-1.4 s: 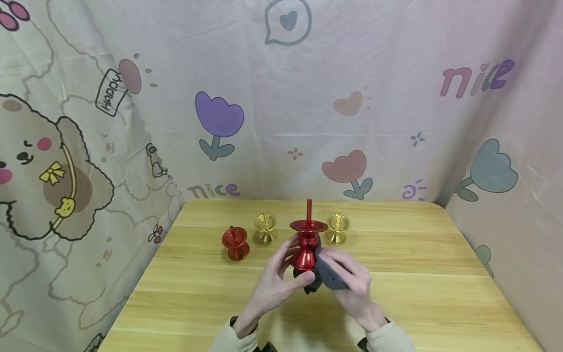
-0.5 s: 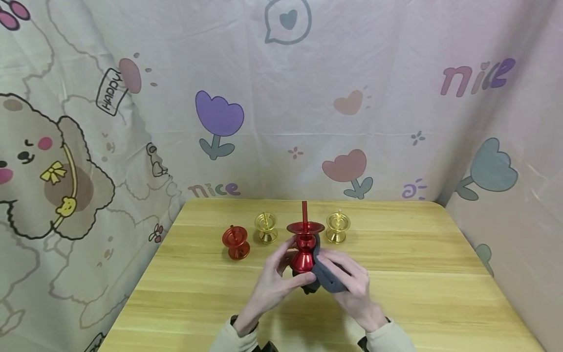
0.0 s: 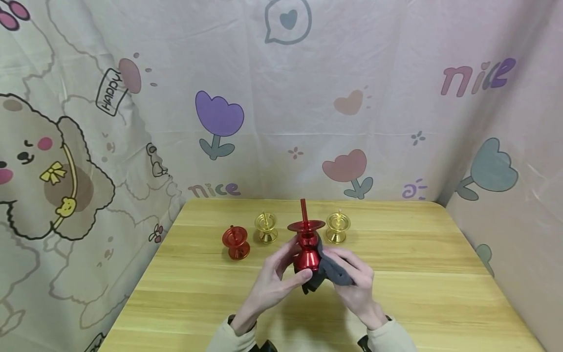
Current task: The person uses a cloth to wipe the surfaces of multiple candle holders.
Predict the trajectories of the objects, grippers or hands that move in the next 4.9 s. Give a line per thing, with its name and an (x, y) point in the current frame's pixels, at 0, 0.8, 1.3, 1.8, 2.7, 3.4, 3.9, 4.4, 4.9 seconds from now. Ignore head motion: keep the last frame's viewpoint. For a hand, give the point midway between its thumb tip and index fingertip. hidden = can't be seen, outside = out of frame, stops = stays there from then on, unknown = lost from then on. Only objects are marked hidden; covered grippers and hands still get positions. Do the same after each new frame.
red metal candle holder: (307, 241) (308, 245) (306, 233) (306, 222) stops
dark gray cleaning cloth: (329, 270) (328, 274) (342, 278) (351, 273) (352, 277) (348, 276) (344, 274) stops
left hand: (303, 254) (304, 259) (299, 245) (300, 232) (302, 232) (288, 244) (262, 233) (260, 225) (259, 227)
right hand: (320, 261) (319, 266) (341, 258) (349, 258) (351, 259) (348, 259) stops

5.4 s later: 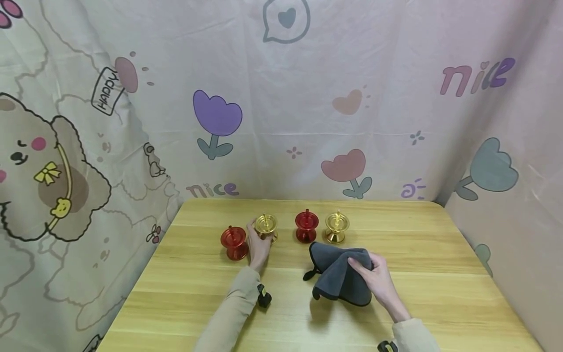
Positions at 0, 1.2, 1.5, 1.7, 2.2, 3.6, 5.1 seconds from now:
gold metal candle holder: (266, 228) (298, 252) (308, 255) (305, 257) (308, 260) (312, 264) (300, 257)
dark gray cleaning cloth: (341, 272) (342, 256) (335, 266) (330, 271) (328, 272) (334, 278) (324, 272)
left hand: (258, 227) (293, 247) (302, 250) (304, 253) (309, 258) (315, 261) (299, 251)
right hand: (343, 262) (345, 242) (331, 244) (321, 250) (317, 250) (323, 248) (320, 258)

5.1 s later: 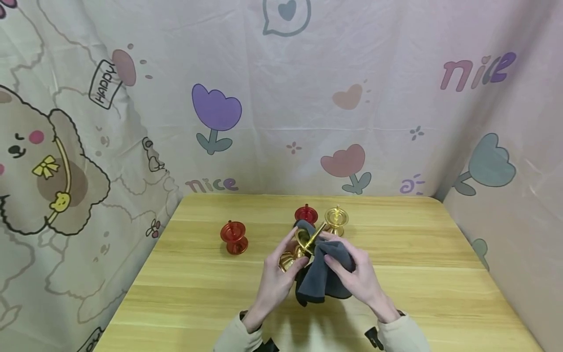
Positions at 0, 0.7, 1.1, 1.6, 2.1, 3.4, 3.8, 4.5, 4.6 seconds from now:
gold metal candle holder: (300, 251) (302, 256) (308, 255) (311, 252) (315, 255) (318, 257) stops
dark gray cleaning cloth: (323, 267) (321, 266) (328, 263) (330, 260) (336, 260) (339, 263) stops
left hand: (299, 246) (302, 249) (306, 249) (306, 258) (309, 263) stops
right hand: (320, 253) (320, 258) (325, 254) (329, 251) (331, 250) stops

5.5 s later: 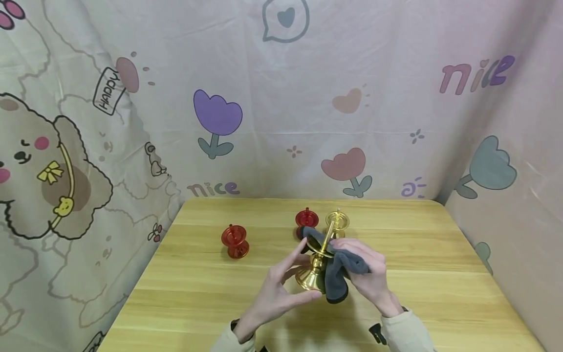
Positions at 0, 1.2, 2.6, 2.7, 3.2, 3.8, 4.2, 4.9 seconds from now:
gold metal candle holder: (317, 261) (319, 262) (318, 266) (319, 267) (313, 256) (307, 250) (311, 252) (312, 252)
dark gray cleaning cloth: (339, 266) (341, 267) (341, 269) (342, 269) (337, 259) (323, 266) (331, 270) (332, 271)
left hand: (307, 269) (311, 269) (307, 270) (306, 270) (301, 262) stops
right hand: (332, 256) (335, 256) (333, 258) (332, 257) (330, 249) (315, 259) (323, 260) (322, 260)

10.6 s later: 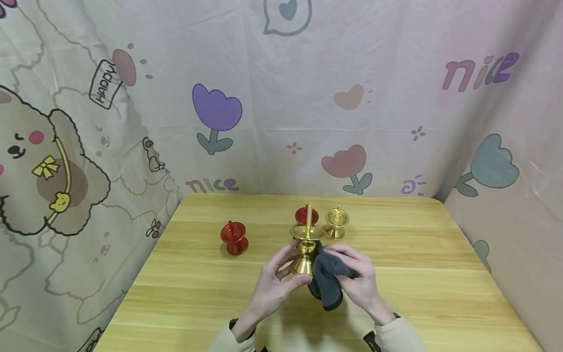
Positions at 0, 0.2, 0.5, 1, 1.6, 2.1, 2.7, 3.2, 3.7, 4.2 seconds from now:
right hand: (320, 262) (317, 269) (311, 277) (318, 266) (318, 263) (315, 267) (315, 266) (318, 263) stops

